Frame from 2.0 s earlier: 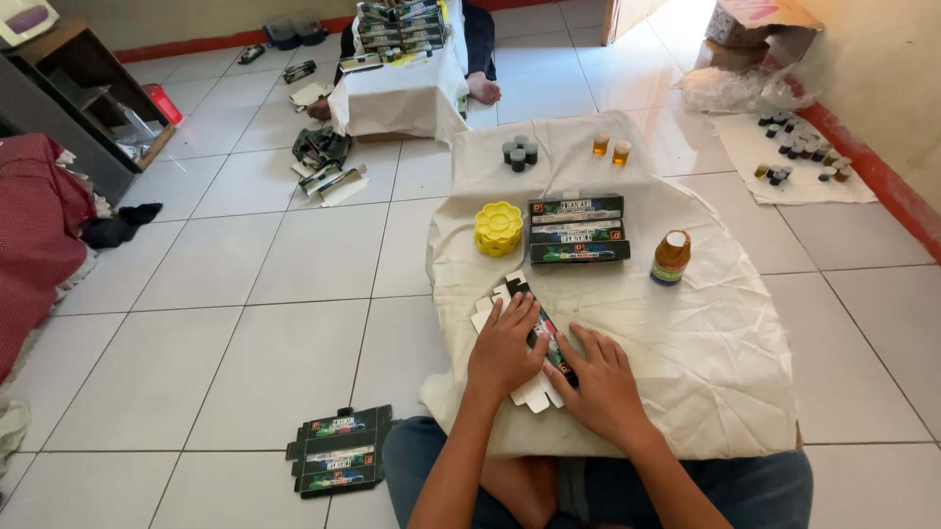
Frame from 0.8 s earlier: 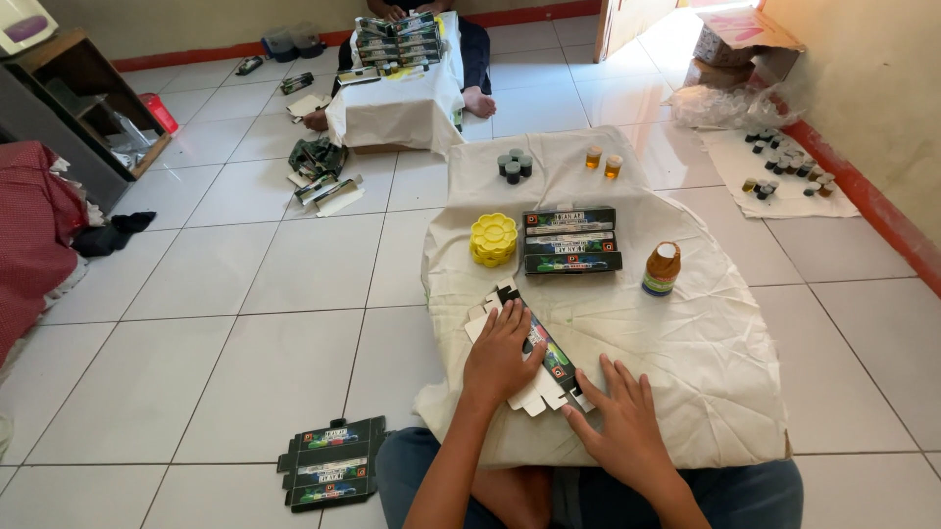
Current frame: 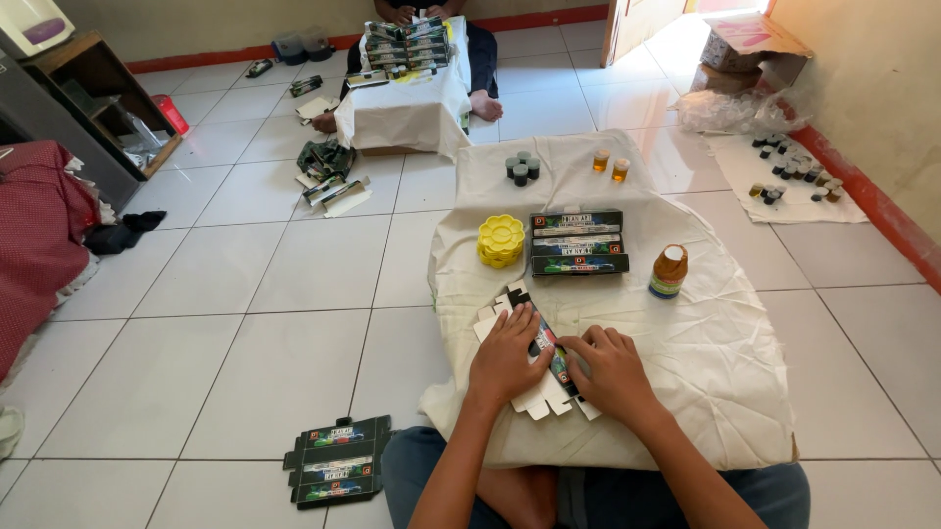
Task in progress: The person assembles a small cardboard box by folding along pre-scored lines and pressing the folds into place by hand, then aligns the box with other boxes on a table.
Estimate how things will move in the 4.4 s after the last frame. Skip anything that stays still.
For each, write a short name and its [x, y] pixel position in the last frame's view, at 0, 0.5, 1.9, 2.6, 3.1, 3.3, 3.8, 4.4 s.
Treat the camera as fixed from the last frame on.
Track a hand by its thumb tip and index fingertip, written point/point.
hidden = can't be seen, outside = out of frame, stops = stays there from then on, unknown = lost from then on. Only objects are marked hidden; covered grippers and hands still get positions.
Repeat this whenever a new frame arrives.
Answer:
right hand: [570, 358]/[559, 343] [553, 333]/[537, 311] [565, 376]/[559, 348] [576, 396]/[578, 375] [560, 367]/[567, 359] [546, 355]/[551, 335] [539, 366]/[545, 327] [573, 339]/[566, 326]

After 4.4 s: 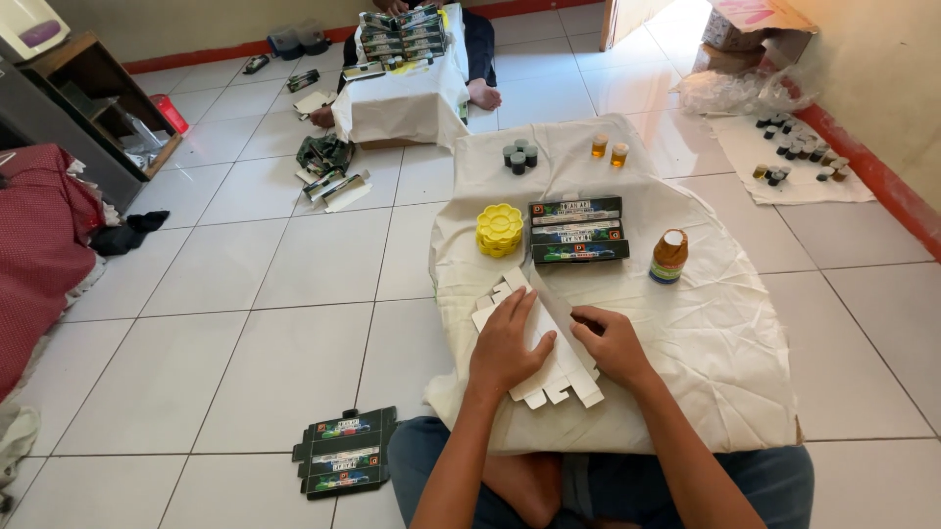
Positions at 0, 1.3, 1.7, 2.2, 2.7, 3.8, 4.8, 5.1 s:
right hand: [574, 327]/[568, 314] [570, 331]/[553, 311] [561, 338]/[549, 317] [554, 346]/[549, 321] [555, 348]/[552, 315] [553, 328]/[540, 301] [552, 348]/[552, 316] [554, 361]/[559, 327]

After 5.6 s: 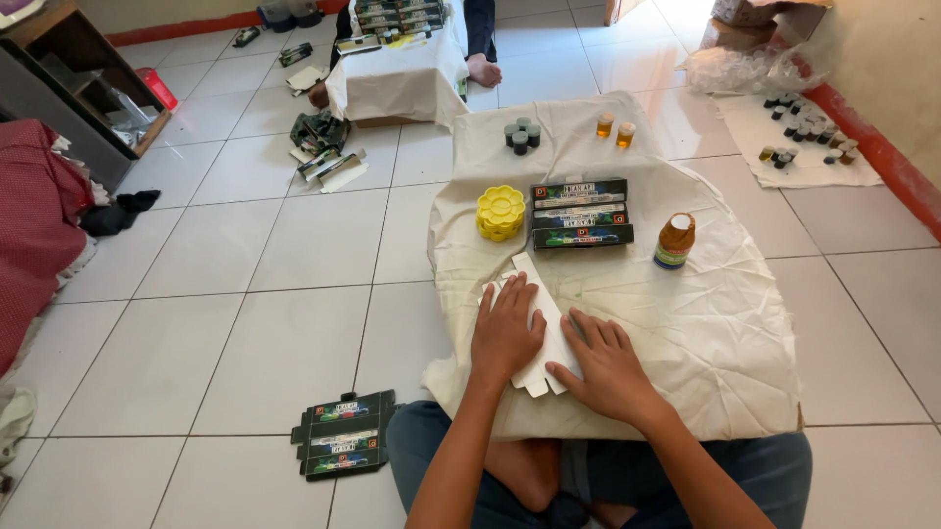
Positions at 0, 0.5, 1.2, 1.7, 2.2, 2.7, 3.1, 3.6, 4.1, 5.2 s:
right hand: [553, 366]/[566, 322] [557, 387]/[574, 332] [562, 395]/[579, 341] [569, 409]/[585, 353] [567, 335]/[573, 332] [552, 305]/[551, 298] [550, 306]/[546, 290] [550, 304]/[538, 279] [566, 328]/[558, 312] [566, 326]/[551, 312]

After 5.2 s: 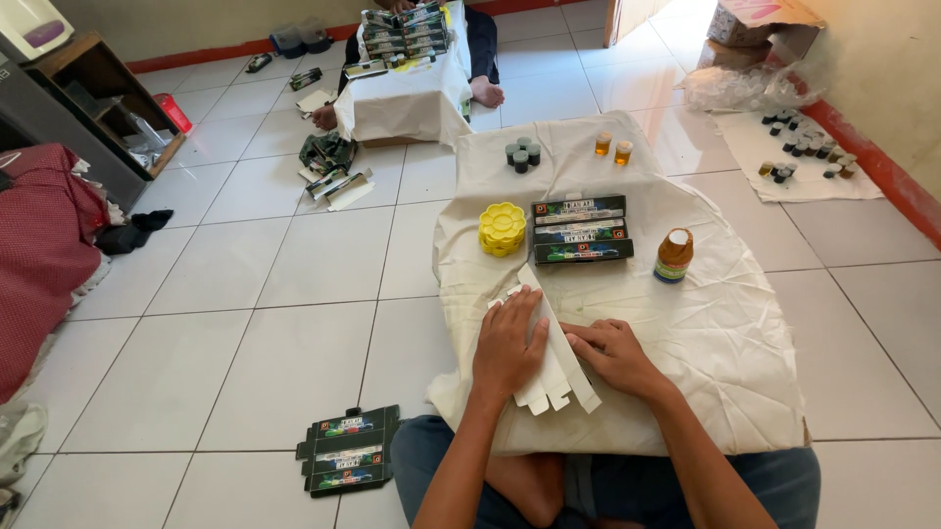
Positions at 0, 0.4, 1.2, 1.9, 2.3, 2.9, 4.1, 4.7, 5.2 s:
left hand: [544, 320]/[541, 292] [544, 321]/[544, 288] [544, 321]/[533, 296] [537, 335]/[539, 314] [547, 337]/[545, 315] [556, 338]/[551, 319] [540, 328]/[537, 301] stops
right hand: [571, 340]/[556, 327] [569, 341]/[552, 323] [575, 340]/[570, 314] [597, 332]/[602, 282] [599, 327]/[589, 297] [569, 340]/[560, 321] [555, 347]/[554, 329] [552, 346]/[547, 310] [550, 319]/[543, 297]

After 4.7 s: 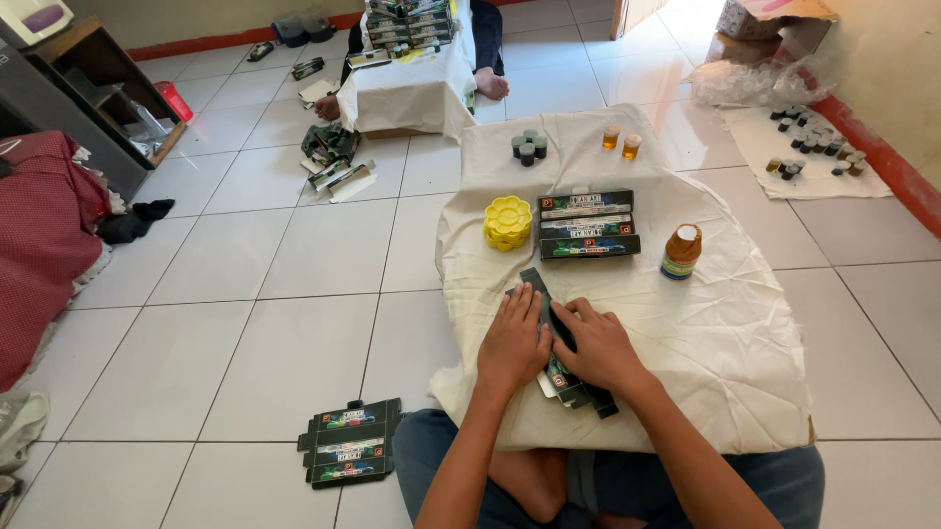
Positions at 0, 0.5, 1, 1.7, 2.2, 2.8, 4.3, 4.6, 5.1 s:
right hand: [554, 342]/[549, 306] [552, 315]/[545, 292] [556, 324]/[550, 303] [555, 336]/[554, 312] [555, 344]/[556, 317] [558, 351]/[560, 319] [572, 375]/[578, 338] [577, 384]/[584, 346] [585, 404]/[592, 353]

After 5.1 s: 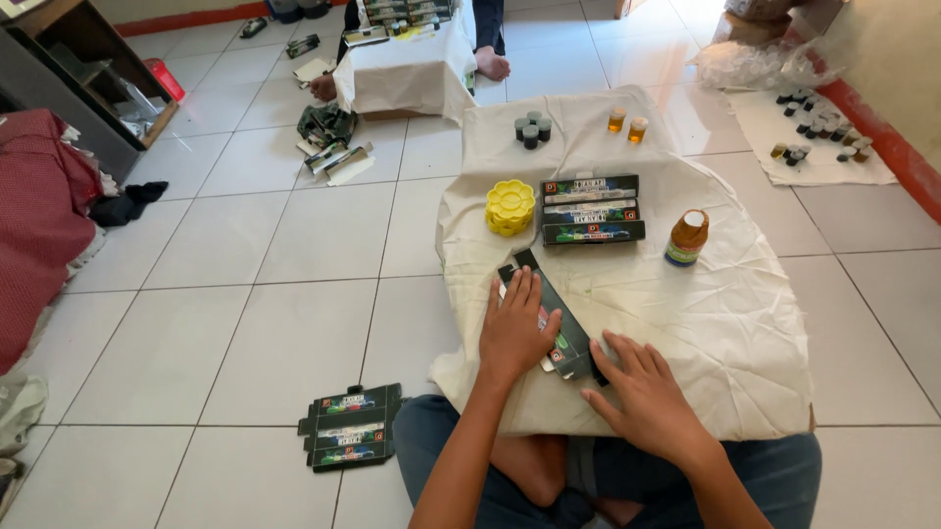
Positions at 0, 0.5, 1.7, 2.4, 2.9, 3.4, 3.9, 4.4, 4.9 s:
black printed cardboard box blank with white inside: [557, 317] [558, 318] [559, 319] [548, 310] [556, 304] [562, 298] [562, 291] [551, 296] [527, 308]
left hand: [556, 312]/[531, 276] [560, 314]/[538, 279] [560, 315]/[540, 278] [557, 299]/[526, 261] [551, 290]/[516, 259] [571, 313]/[535, 270] [559, 303]/[531, 254] [557, 313]/[529, 251] [537, 322]/[517, 251]
right hand: [588, 395]/[596, 343] [593, 347]/[595, 341] [569, 314]/[558, 297] [554, 367]/[570, 308] [583, 326]/[589, 308] [602, 308]/[601, 294] [599, 304]/[588, 288] [563, 315]/[553, 324] [531, 327]/[550, 352]

